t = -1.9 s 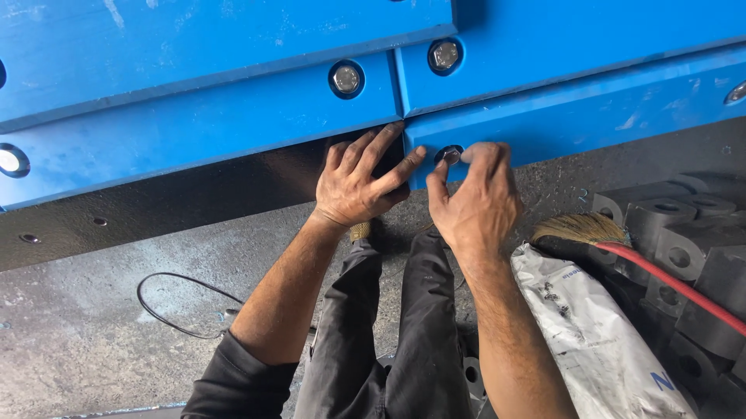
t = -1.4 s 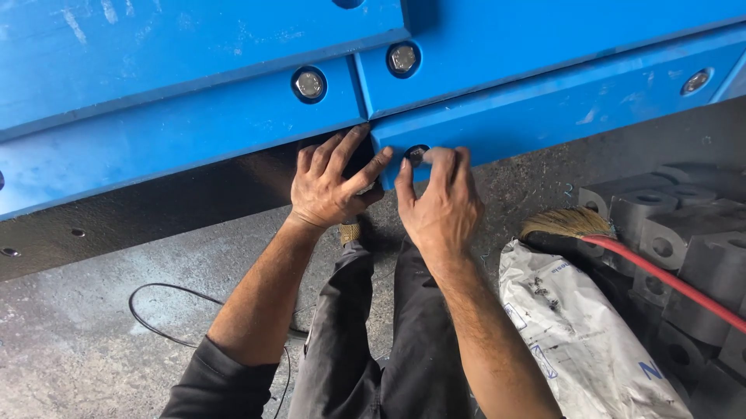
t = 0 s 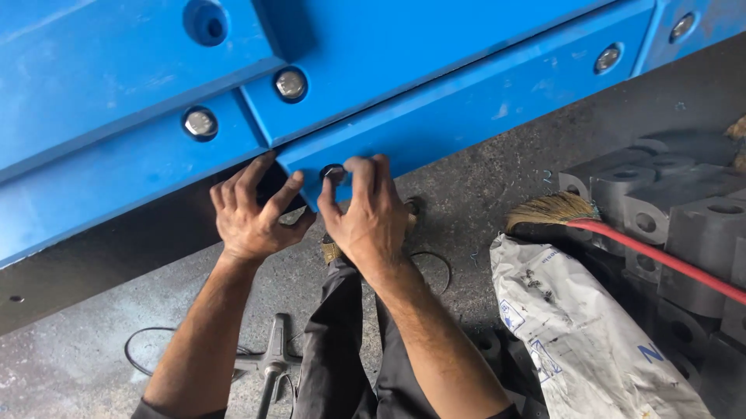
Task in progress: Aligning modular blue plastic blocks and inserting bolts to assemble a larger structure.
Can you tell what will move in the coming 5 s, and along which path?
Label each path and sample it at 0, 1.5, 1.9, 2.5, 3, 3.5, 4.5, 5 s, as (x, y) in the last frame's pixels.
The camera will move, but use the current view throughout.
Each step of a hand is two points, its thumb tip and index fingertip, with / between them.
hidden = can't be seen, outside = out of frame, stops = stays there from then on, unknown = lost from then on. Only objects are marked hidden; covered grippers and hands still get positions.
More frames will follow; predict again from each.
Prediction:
long blue plastic block: (469, 114) (447, 151) (448, 152) (448, 154) (457, 151) (458, 143) (436, 166) (389, 177)
steel hex bolt: (335, 175) (331, 207) (331, 207) (331, 207) (331, 207) (331, 207) (331, 207) (360, 192)
left hand: (312, 208)/(302, 173) (317, 241)/(304, 213) (317, 244)/(303, 215) (316, 242)/(303, 213) (323, 242)/(309, 214) (318, 237)/(305, 207) (301, 236)/(288, 207) (325, 222)/(318, 203)
right hand: (327, 178)/(347, 177) (623, 113)/(640, 21) (619, 111)/(643, 21) (605, 112)/(650, 21) (611, 110)/(647, 20) (610, 107)/(652, 14) (345, 227)/(340, 206) (356, 211)/(354, 195)

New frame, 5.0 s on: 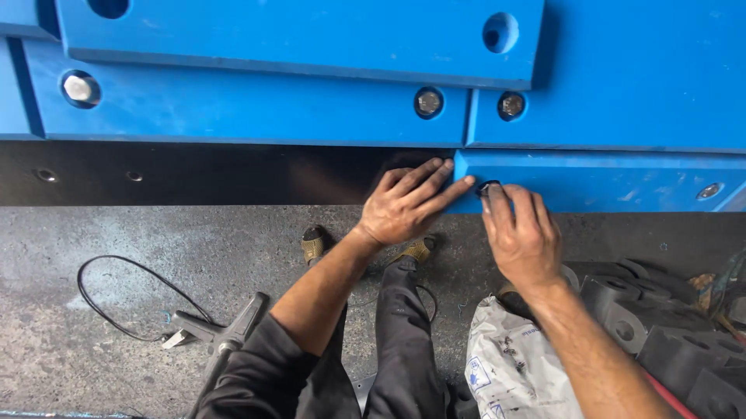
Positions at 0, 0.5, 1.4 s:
long blue plastic block: (604, 184) (617, 175) (537, 193)
steel hex bolt: (488, 190) (526, 193) (560, 221)
left hand: (442, 202)/(471, 180) (471, 212)/(499, 185) (438, 251)/(447, 213)
right hand: (484, 205)/(497, 189) (519, 184)/(506, 207) (476, 147)/(498, 53)

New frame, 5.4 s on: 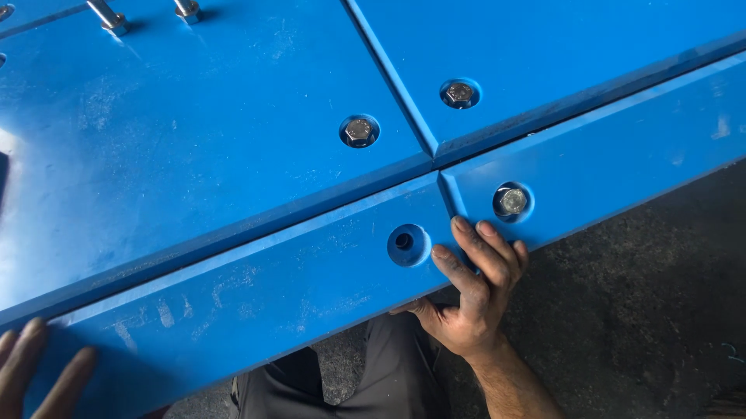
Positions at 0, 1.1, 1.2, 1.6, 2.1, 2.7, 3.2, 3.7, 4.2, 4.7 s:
long blue plastic block: (227, 305) (183, 342) (189, 343) (179, 348) (143, 361) (149, 362) (149, 357) (147, 354) (146, 352) (150, 366)
steel hex bolt: (186, 9) outside outside (208, 40) (403, 270) (390, 280) (398, 261) (393, 258) (400, 244) (398, 271)
right hand: (394, 300)/(441, 252) outside (202, 13)/outside (199, 47)/(225, 38) (412, 288)/(400, 251) (403, 310)/(390, 278) (395, 282)/(426, 261) (386, 267)/(430, 244) (395, 265)/(444, 251) (393, 280)/(431, 250)

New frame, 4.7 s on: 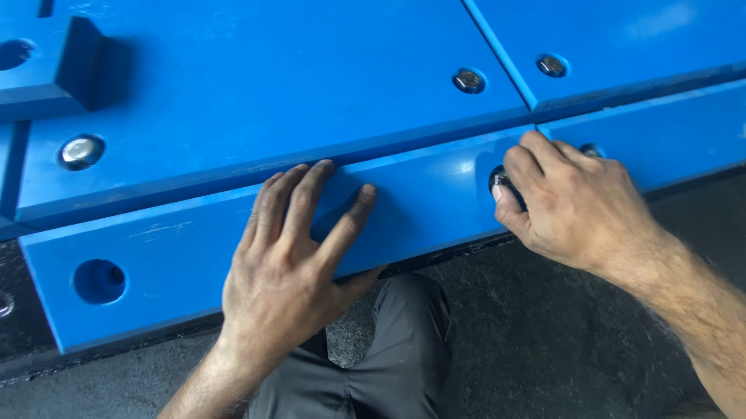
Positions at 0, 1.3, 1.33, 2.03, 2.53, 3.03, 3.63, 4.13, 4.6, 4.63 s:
long blue plastic block: (312, 229) (340, 216) (340, 216) (341, 214) (326, 232) (298, 244) (237, 257) (218, 273) (205, 276) (204, 275)
steel hex bolt: hidden hidden hidden hidden hidden hidden (204, 103) (154, 256) hidden hidden
left hand: (383, 270)/(369, 190) (392, 214)/(381, 187) (393, 213)/(382, 188) (401, 222)/(387, 188) (178, 326)/(115, 280) (149, 340)/(85, 298) (137, 343)/(57, 307) (134, 346)/(56, 313) (127, 347)/(67, 315) (128, 347)/(69, 314)

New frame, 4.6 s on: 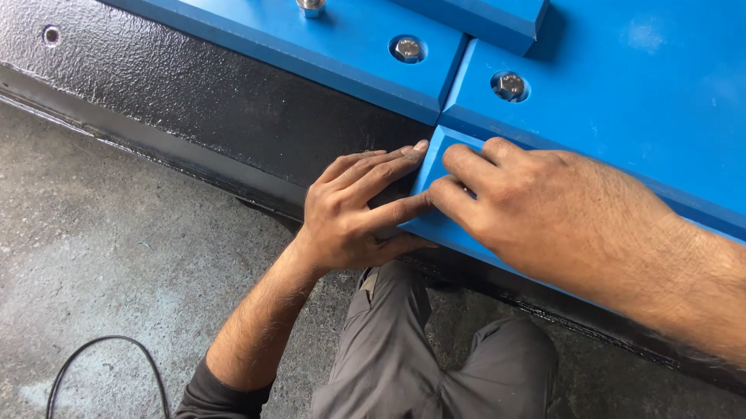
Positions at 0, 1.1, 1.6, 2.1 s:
long blue plastic block: (618, 248) (643, 238) (606, 265) (656, 244)
right hand: (481, 219)/(460, 189) (463, 212)/(503, 183) (471, 226)/(479, 192) (462, 215)/(512, 188)

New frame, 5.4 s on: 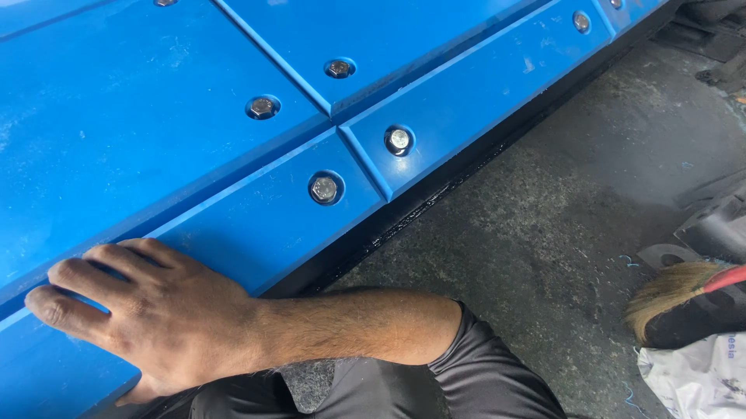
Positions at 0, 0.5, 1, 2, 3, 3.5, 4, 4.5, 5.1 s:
long blue plastic block: (152, 285) (129, 317) (127, 309) (163, 310) (170, 302) (167, 300) (178, 296) (189, 293) (201, 287)
steel hex bolt: (325, 187) (325, 187) (325, 187) hidden hidden hidden hidden (357, 196) hidden
right hand: outside/(34, 304) outside/(43, 292) (113, 406)/(37, 282) (147, 400)/(88, 293) (99, 374)/(76, 288) (105, 399)/(79, 291) (111, 393)/(85, 287) (111, 373)/(99, 278) (160, 380)/(141, 286)

